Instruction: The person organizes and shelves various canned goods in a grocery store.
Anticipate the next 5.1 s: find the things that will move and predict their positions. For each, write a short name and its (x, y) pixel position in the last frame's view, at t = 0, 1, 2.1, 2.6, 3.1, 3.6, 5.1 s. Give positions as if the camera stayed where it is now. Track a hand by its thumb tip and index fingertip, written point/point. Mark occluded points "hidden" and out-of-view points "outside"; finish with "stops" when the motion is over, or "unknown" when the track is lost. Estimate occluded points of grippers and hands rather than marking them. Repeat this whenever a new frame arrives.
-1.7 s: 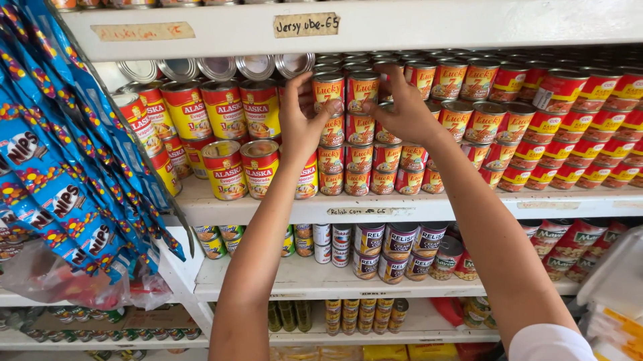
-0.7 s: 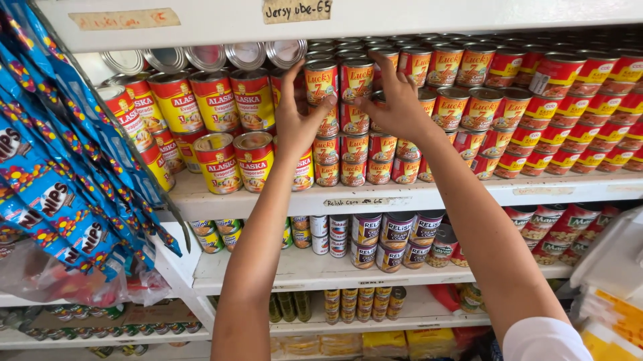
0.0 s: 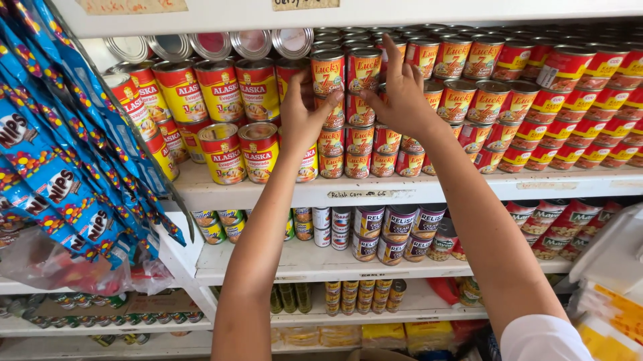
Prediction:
left hand: (340, 93)/(311, 70) (332, 101)/(300, 78) outside/(442, 337) outside outside outside outside/(431, 359)
right hand: (363, 95)/(390, 36) (386, 110)/(412, 60) outside outside outside outside outside

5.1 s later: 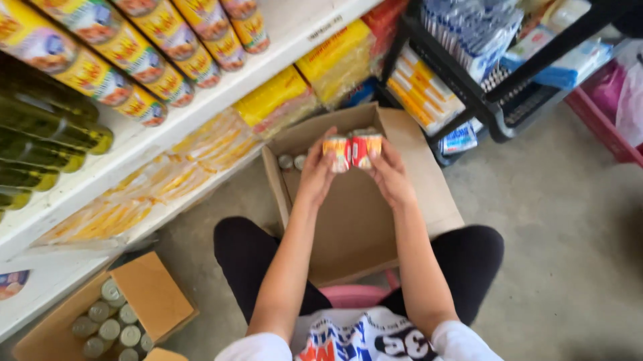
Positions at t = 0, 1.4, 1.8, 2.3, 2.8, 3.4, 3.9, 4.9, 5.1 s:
orange Lucky 7 can: (366, 149) outside hidden hidden hidden hidden hidden hidden hidden
right hand: (374, 155)/(370, 138) outside unknown

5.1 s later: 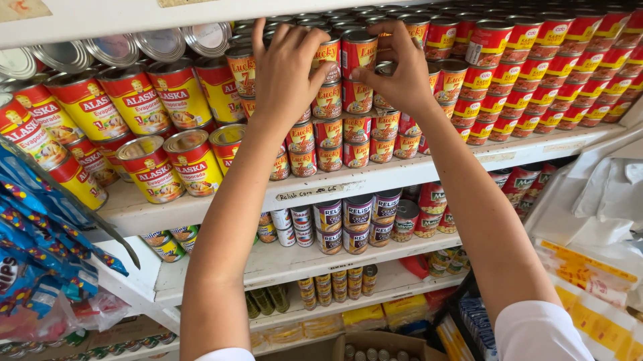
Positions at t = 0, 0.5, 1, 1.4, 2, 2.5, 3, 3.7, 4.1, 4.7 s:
orange Lucky 7 can: (325, 58) (324, 59) (327, 57) (326, 60) (325, 73) hidden hidden hidden hidden hidden
orange Lucky 7 can: (359, 54) (359, 55) (361, 54) (361, 57) (362, 67) hidden hidden hidden hidden hidden
large open cardboard box: (380, 350) (380, 350) (380, 350) (380, 350) (380, 350) (380, 350) (380, 350) (380, 350) (380, 350) outside
left hand: (333, 64)/(325, 40) (334, 74)/(323, 41) (336, 85)/(326, 39) (336, 87)/(327, 41) (373, 153)/(359, 115) (433, 317)/(425, 288) outside outside outside outside/(362, 358)
right hand: (352, 75)/(374, 31) (349, 76)/(374, 32) (349, 82)/(375, 30) (349, 84)/(374, 34) (371, 133)/(407, 86) (433, 307)/(446, 285) outside outside outside outside

